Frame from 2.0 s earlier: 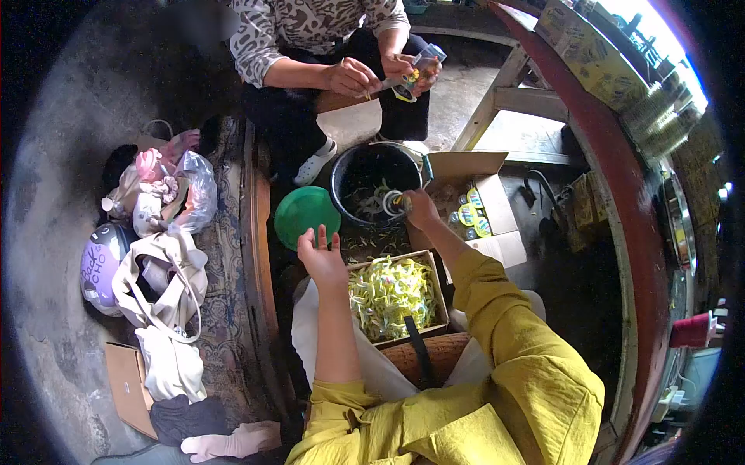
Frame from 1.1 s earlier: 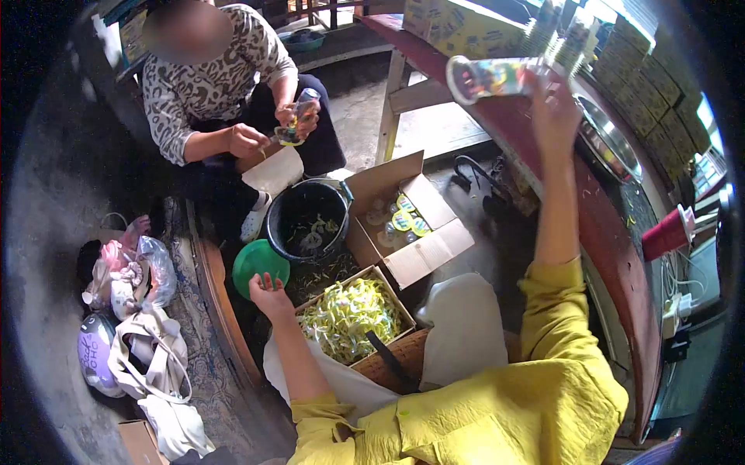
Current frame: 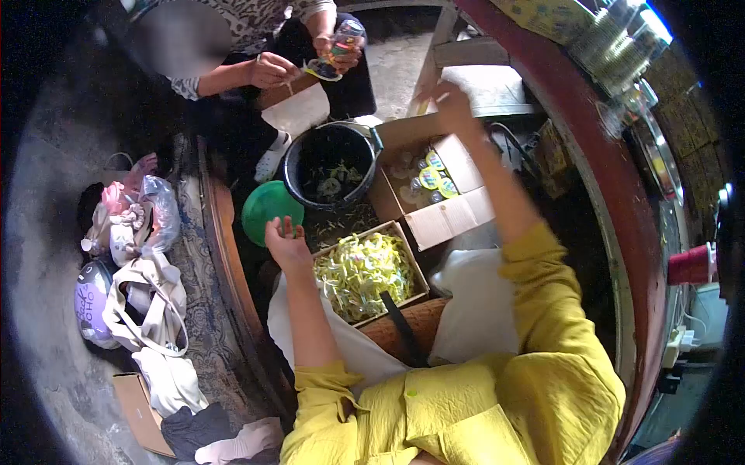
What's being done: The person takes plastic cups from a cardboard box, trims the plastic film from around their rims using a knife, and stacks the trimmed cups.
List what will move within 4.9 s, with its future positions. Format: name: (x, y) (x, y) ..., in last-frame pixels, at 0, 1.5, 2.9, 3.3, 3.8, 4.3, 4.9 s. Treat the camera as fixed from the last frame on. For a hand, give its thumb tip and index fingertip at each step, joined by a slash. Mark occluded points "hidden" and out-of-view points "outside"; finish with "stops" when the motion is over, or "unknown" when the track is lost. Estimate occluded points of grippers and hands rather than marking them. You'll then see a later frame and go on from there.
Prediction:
clear plastic cup with yellow lemon film lid: hidden (429, 179) (399, 154) (379, 265) (328, 253) (329, 250) (337, 257)
left hand: (272, 221)/(274, 221) (338, 216)/(327, 206) (374, 217)/(374, 211) (349, 246)/(365, 241) (330, 240)/(312, 232) (347, 253)/(324, 238) (366, 260)/(333, 243)
right hand: (423, 91)/(426, 95) (417, 186)/(413, 179) (436, 172)/(431, 161) (404, 287)/(406, 265) (694, 146)/(696, 140) (649, 121)/(646, 117) (676, 117)/(669, 100)

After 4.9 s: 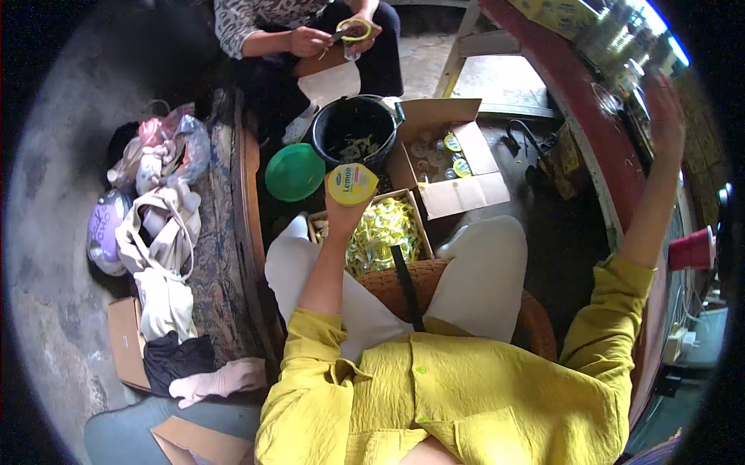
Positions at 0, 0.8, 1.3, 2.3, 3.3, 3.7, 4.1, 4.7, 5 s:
clear plastic cup with yellow lemon film lid: (350, 186) (356, 182) (365, 181) (355, 179) (368, 177) stops
left hand: (376, 193)/(349, 174) (380, 195)/(356, 165) (389, 193)/(366, 164) (380, 194)/(354, 163) (390, 183)/(355, 167) stops
right hand: (655, 80)/(650, 70) (391, 180)/(370, 168) (396, 188)/(377, 176) (412, 184)/(391, 177) (394, 181)/(384, 168) (393, 182)/(382, 170) stops

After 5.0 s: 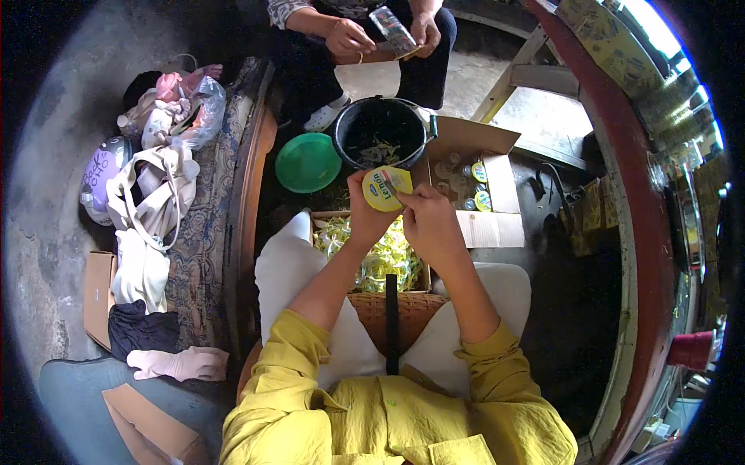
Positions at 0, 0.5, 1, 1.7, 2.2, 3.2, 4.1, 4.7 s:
clear plastic cup with yellow lemon film lid: (385, 189) (385, 187) (375, 181) (365, 141) (362, 135) (367, 137) (361, 157) (372, 144)
small knife: (393, 188) (394, 195) (416, 204) (476, 168) (474, 162) (473, 158) stops
left hand: (408, 203)/(373, 176) (407, 201)/(372, 174) (398, 193)/(360, 170) (381, 146)/(360, 128) (373, 141)/(374, 124) (375, 138)/(376, 126) (369, 155)/(363, 142) (384, 155)/(372, 138)
right hand: (411, 210)/(401, 196) (413, 211)/(403, 198) (437, 221)/(426, 202) (480, 182)/(481, 175) (478, 184)/(482, 173) (474, 175)/(482, 163) stops

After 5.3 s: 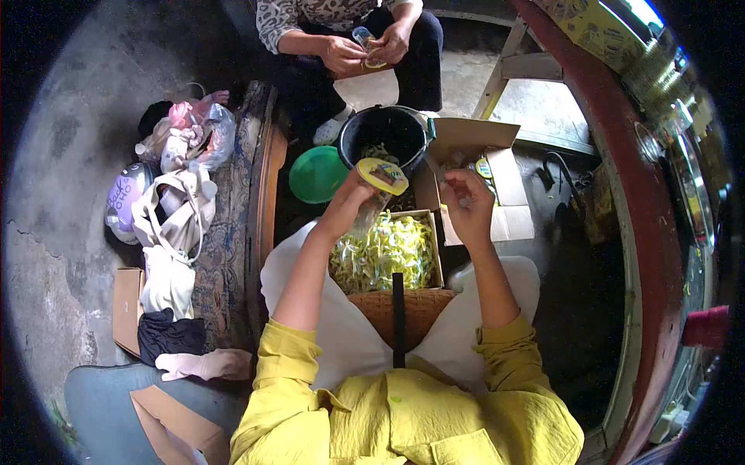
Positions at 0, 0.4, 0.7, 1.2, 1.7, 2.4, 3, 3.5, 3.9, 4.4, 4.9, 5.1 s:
clear plastic cup with yellow lemon film lid: (375, 192) (384, 221) (384, 222) (383, 217) (380, 214) (385, 239) (386, 223) (391, 233) (386, 255) (389, 223) (394, 229) (394, 234)
small knife: (438, 176) (402, 212) (398, 214) (392, 209) (390, 206) (392, 220) (396, 209) (398, 221) (396, 228) (398, 210) (398, 218) (397, 223)
left hand: (377, 193)/(377, 167) (400, 247)/(384, 202) (393, 245)/(381, 205) (394, 238)/(373, 200) (390, 234)/(372, 199) (395, 258)/(394, 220) (395, 248)/(384, 204) (402, 257)/(399, 227) (391, 276)/(406, 248) (399, 247)/(390, 205) (402, 253)/(395, 215) (398, 263)/(401, 227)
right hand: (444, 186)/(446, 178) (436, 212)/(427, 207) (424, 216)/(418, 208) (420, 216)/(409, 199) (417, 210)/(403, 189) (420, 214)/(409, 187) (426, 211)/(415, 180) (426, 218)/(414, 187) (416, 219)/(407, 193) (422, 212)/(416, 179) (418, 212)/(412, 183) (415, 222)/(409, 188)

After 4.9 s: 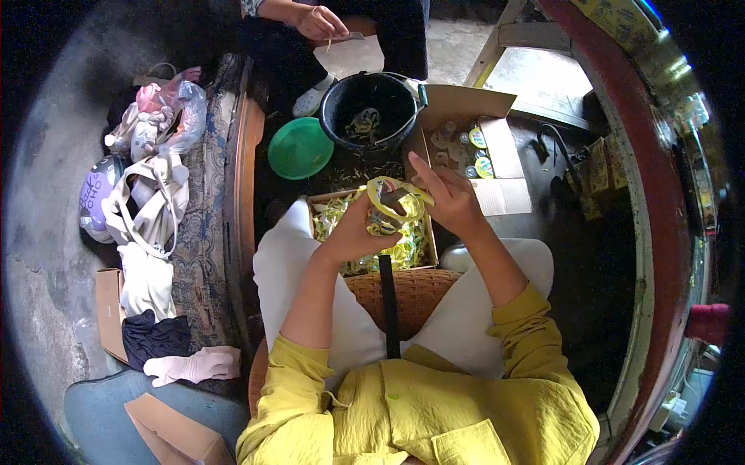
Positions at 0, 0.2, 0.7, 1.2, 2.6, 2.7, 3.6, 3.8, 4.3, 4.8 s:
clear plastic cup with yellow lemon film lid: (389, 208) (389, 214) (386, 244) (387, 260) (311, 185) (312, 186) (339, 178) (349, 177) (353, 185) (361, 197)
small knife: (395, 196) (393, 201) (395, 206) (392, 211) hidden hidden (384, 160) (387, 164) (387, 173) (396, 186)
left hand: (399, 236)/(390, 191) (395, 248)/(397, 205) (377, 260)/(417, 239) (366, 252)/(413, 258) (316, 179)/(316, 165) (319, 180)/(318, 165) (366, 193)/(333, 164) (379, 196)/(352, 162) (378, 204)/(350, 170) (389, 216)/(360, 181)
right hand: (418, 188)/(412, 155) (413, 200)/(408, 160) (406, 210)/(406, 169) (405, 213)/(398, 185) (421, 231)/(399, 209) (424, 233)/(402, 210) (389, 190)/(392, 175) (390, 190)/(395, 179) (392, 195)/(397, 184) (396, 195)/(400, 184)

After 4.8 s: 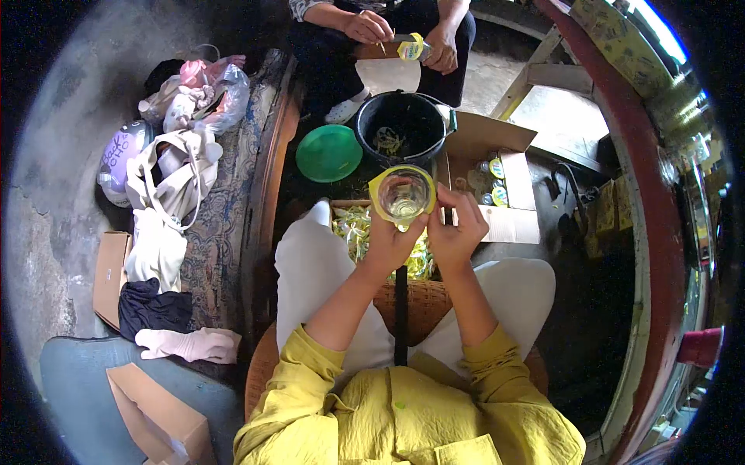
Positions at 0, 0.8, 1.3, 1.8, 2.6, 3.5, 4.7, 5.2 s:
clear plastic cup with yellow lemon film lid: (403, 195) (405, 195) (411, 202) (411, 203) (413, 206) (414, 217) (410, 197) (417, 208)
left hand: (425, 215)/(404, 180) (423, 216)/(410, 181) (424, 227)/(414, 184) (418, 229)/(415, 189) (419, 232)/(418, 190) (430, 246)/(427, 199) (430, 218)/(417, 181) (431, 234)/(424, 194)
right hand: (435, 198)/(441, 187) (442, 201)/(449, 191) (448, 200)/(453, 189) (448, 201)/(454, 189) (448, 205)/(453, 196) (447, 208)/(451, 199) (450, 208)/(456, 201) (452, 207)/(457, 195)

